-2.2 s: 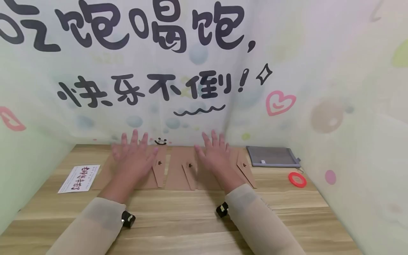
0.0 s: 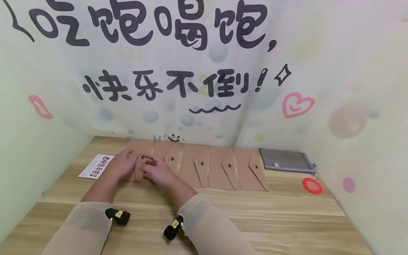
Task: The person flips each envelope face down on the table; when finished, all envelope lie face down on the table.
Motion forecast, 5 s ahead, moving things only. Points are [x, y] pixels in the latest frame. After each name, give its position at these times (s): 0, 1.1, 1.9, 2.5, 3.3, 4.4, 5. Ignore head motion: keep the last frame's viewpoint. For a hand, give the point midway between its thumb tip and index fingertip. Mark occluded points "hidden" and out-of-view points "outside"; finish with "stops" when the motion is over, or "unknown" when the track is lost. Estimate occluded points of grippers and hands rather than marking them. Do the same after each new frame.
brown paper envelope: [135, 160] [137, 153] [135, 149] [134, 151] [130, 159] [127, 160] [127, 160]
left hand: [134, 150] [142, 152] [141, 147] [131, 141] [117, 150] [145, 145] [158, 150]
right hand: [139, 160] [146, 157] [136, 153] [129, 150] [136, 157] [169, 149] [176, 156]

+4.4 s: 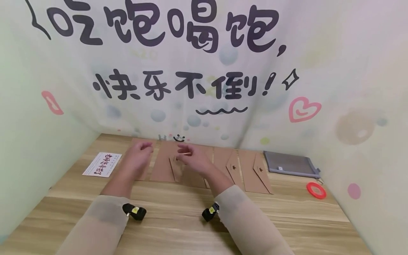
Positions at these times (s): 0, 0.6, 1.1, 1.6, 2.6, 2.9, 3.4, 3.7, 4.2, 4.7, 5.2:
brown paper envelope: [166, 161] [166, 161] [166, 161] [171, 164] [172, 165] [174, 162] [175, 160] [177, 159] [175, 160] [170, 159] [167, 161]
left hand: [152, 144] [164, 150] [163, 153] [166, 155] [166, 155] [170, 156] [178, 154] [179, 151] [176, 147] [163, 146] [155, 153]
right hand: [175, 149] [182, 157] [182, 160] [179, 162] [186, 156] [187, 153] [181, 152] [180, 150] [175, 154] [179, 157] [179, 155]

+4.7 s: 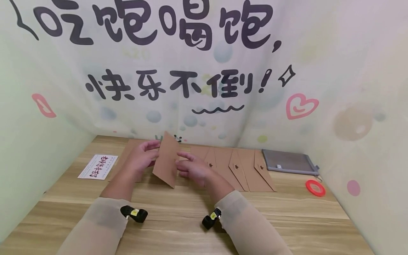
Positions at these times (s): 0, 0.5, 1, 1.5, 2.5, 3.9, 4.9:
left hand: [160, 146] [152, 154] [152, 153] [171, 149] [190, 155] [191, 156] [202, 158]
right hand: [176, 157] [176, 155] [177, 154] [202, 150] [215, 155] [213, 155] [209, 156]

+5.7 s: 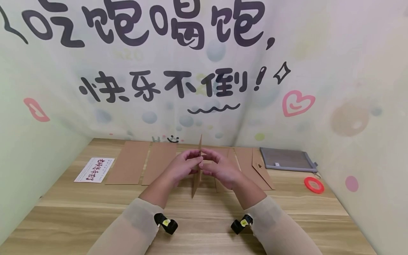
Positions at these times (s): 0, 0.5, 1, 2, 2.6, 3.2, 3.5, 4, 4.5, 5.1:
left hand: [201, 154] [196, 151] [187, 152] [183, 158] [188, 153] [213, 157] [219, 158] [218, 162] stops
right hand: [199, 157] [199, 161] [204, 161] [205, 160] [217, 153] [241, 156] [243, 159] [243, 160] [239, 162] [241, 158]

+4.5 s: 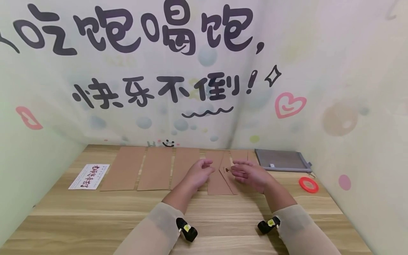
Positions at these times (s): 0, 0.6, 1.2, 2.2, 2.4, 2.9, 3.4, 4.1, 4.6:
left hand: [213, 165] [214, 166] [223, 164] [216, 157] [212, 157] [204, 161] [205, 164] [227, 166] [244, 171]
right hand: [234, 164] [236, 160] [226, 163] [220, 170] [224, 168] [228, 166] [229, 165] [252, 163] [270, 165]

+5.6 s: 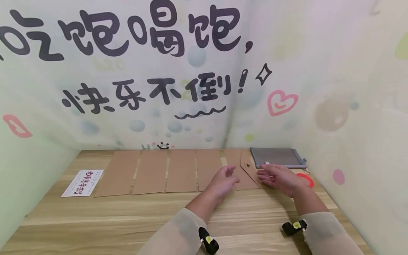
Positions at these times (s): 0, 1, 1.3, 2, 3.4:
left hand: [237, 173] [241, 175] [243, 173] [246, 169] [232, 171]
right hand: [260, 166] [255, 165] [252, 163] [244, 166] [255, 162]

